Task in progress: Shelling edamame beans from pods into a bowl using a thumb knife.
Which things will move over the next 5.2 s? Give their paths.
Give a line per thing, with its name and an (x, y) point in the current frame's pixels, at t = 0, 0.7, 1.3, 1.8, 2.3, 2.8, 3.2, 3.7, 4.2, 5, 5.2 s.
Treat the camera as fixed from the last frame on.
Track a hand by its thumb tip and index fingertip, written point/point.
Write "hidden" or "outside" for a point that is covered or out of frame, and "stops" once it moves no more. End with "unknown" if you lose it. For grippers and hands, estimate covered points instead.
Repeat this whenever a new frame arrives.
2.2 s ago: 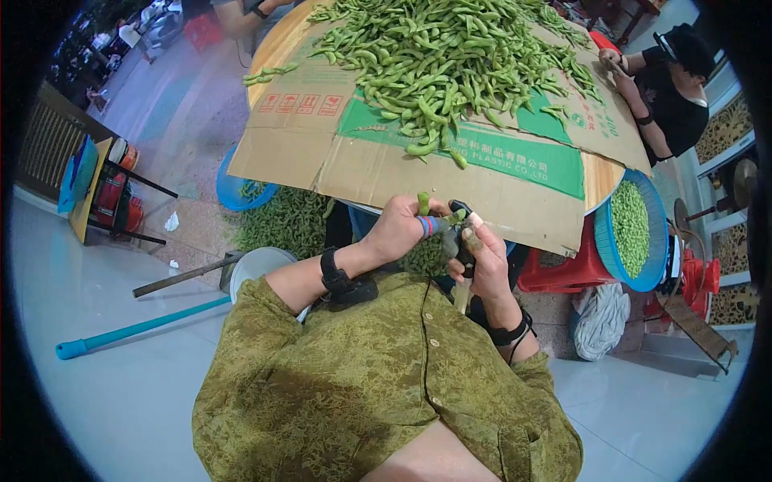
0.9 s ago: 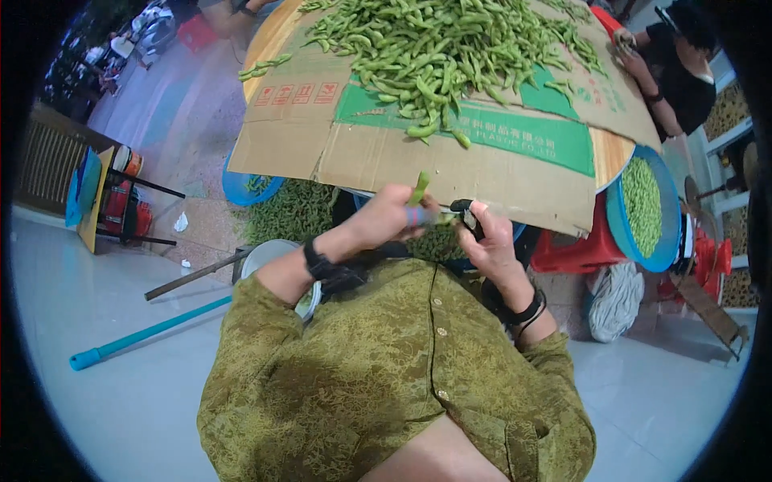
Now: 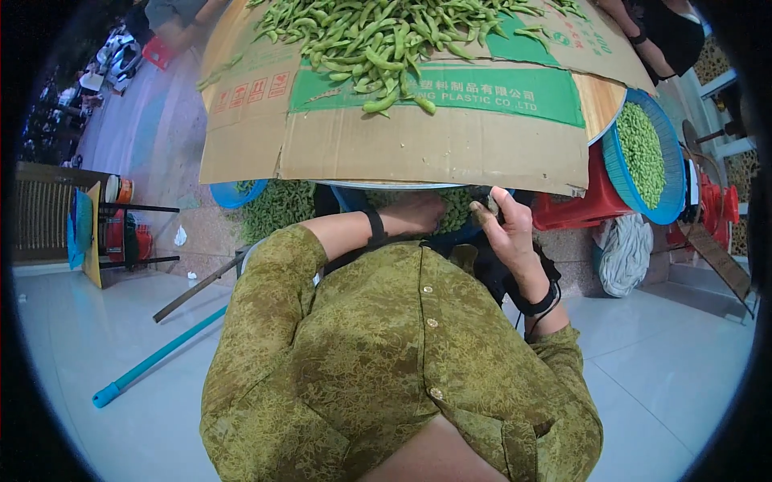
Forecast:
small knife with cream handle: (492, 207) hidden hidden (521, 211) (508, 256) (505, 249) (500, 240) (458, 233) (452, 242) (453, 197) (463, 197)
blue basket of shelled beans: (437, 214) (421, 208) (424, 205) (418, 193) (416, 210) (424, 214) (382, 231) stops
green edamame pod: (425, 105) (425, 105) (425, 105) (425, 105) (425, 105) (425, 105) (432, 103) (443, 162) (434, 176) (430, 188) (350, 202)
left hand: (435, 223)/(435, 215) (306, 211)/(303, 203) (352, 211)/(362, 214) (324, 163)/(340, 160) (347, 221)/(355, 216) (377, 211)/(386, 204) (417, 105)/(423, 97) (427, 173)/(425, 165) (421, 185)/(427, 181) (414, 189)/(417, 190) (339, 205)/(344, 197)
right hand: (474, 208)/(485, 200) (490, 221)/(495, 207) (510, 208)/(521, 191) (536, 164)/(532, 160) (502, 211)/(504, 213) (502, 225)/(509, 223) (500, 187)/(488, 179) (457, 175)/(441, 164) (442, 194)/(431, 165) (428, 205)/(433, 179) (449, 203)/(448, 189)

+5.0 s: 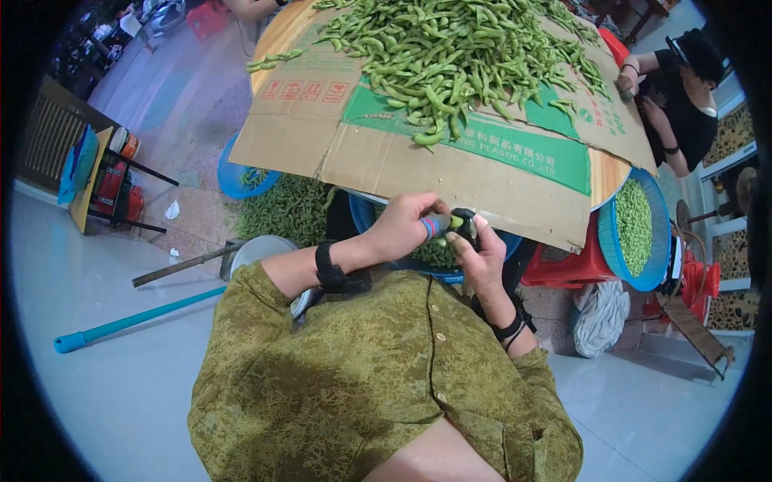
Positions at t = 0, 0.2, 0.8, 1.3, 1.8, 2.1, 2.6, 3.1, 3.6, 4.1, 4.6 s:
small knife with cream handle: (472, 235) (480, 237) (465, 272) (477, 262) (469, 266) (466, 270) (468, 270) (470, 273) (478, 276) (472, 273) (483, 225)
green edamame pod: (455, 223) (384, 219) hidden hidden hidden hidden hidden hidden hidden hidden hidden
curved green edamame pod: (428, 139) (428, 139) (439, 156) (489, 198) (473, 207) (473, 204) (476, 207) (476, 210) (479, 209) (472, 203) (461, 219)
left hand: (442, 221)/(444, 222) (372, 218)/(379, 213) (429, 157)/(436, 153) (478, 201)/(480, 201) (456, 212)/(463, 211) (457, 209)/(461, 208) (462, 213)/(463, 212) (460, 213)/(463, 207) (463, 213)/(464, 211) (452, 215)/(462, 204) (445, 231)/(457, 218)
right hand: (449, 237)/(458, 216) (466, 239)/(468, 227) (466, 228)/(449, 223) (498, 210)/(483, 198) (479, 222)/(471, 195) (476, 222)/(468, 195) (479, 223)/(465, 198) (478, 223)/(464, 203) (488, 217)/(468, 200) (479, 215)/(463, 198) (472, 223)/(478, 205)

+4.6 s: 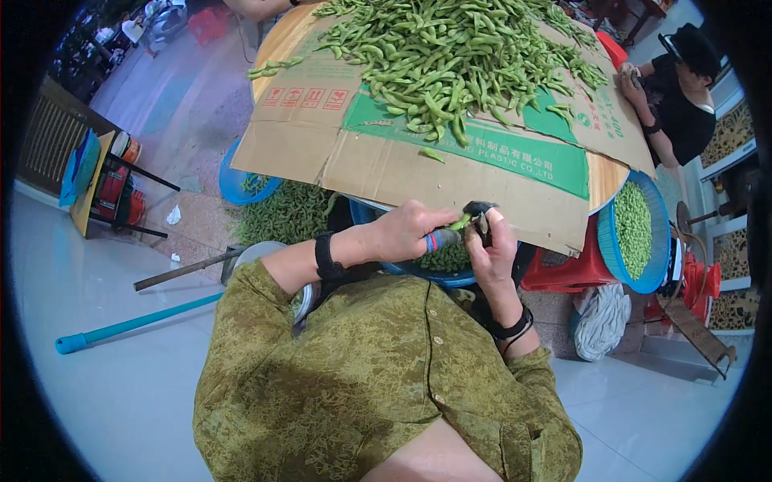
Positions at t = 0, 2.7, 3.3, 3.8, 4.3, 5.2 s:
small knife with cream handle: (481, 229) (472, 284) (459, 270) (457, 258) (474, 214) (482, 222)
curved green edamame pod: (460, 223) (461, 216) (463, 196) (464, 190) (452, 204) (466, 216)
left hand: (444, 236)/(456, 223) (439, 230)/(449, 214) (442, 212)/(454, 194) (449, 190)/(453, 182) (441, 208)/(447, 201) (454, 228)/(453, 218)
right hand: (470, 227)/(476, 209) (470, 229)/(457, 223) (464, 214)/(453, 211) (462, 209)/(453, 202) (453, 214)/(472, 197) (474, 231)/(472, 220)

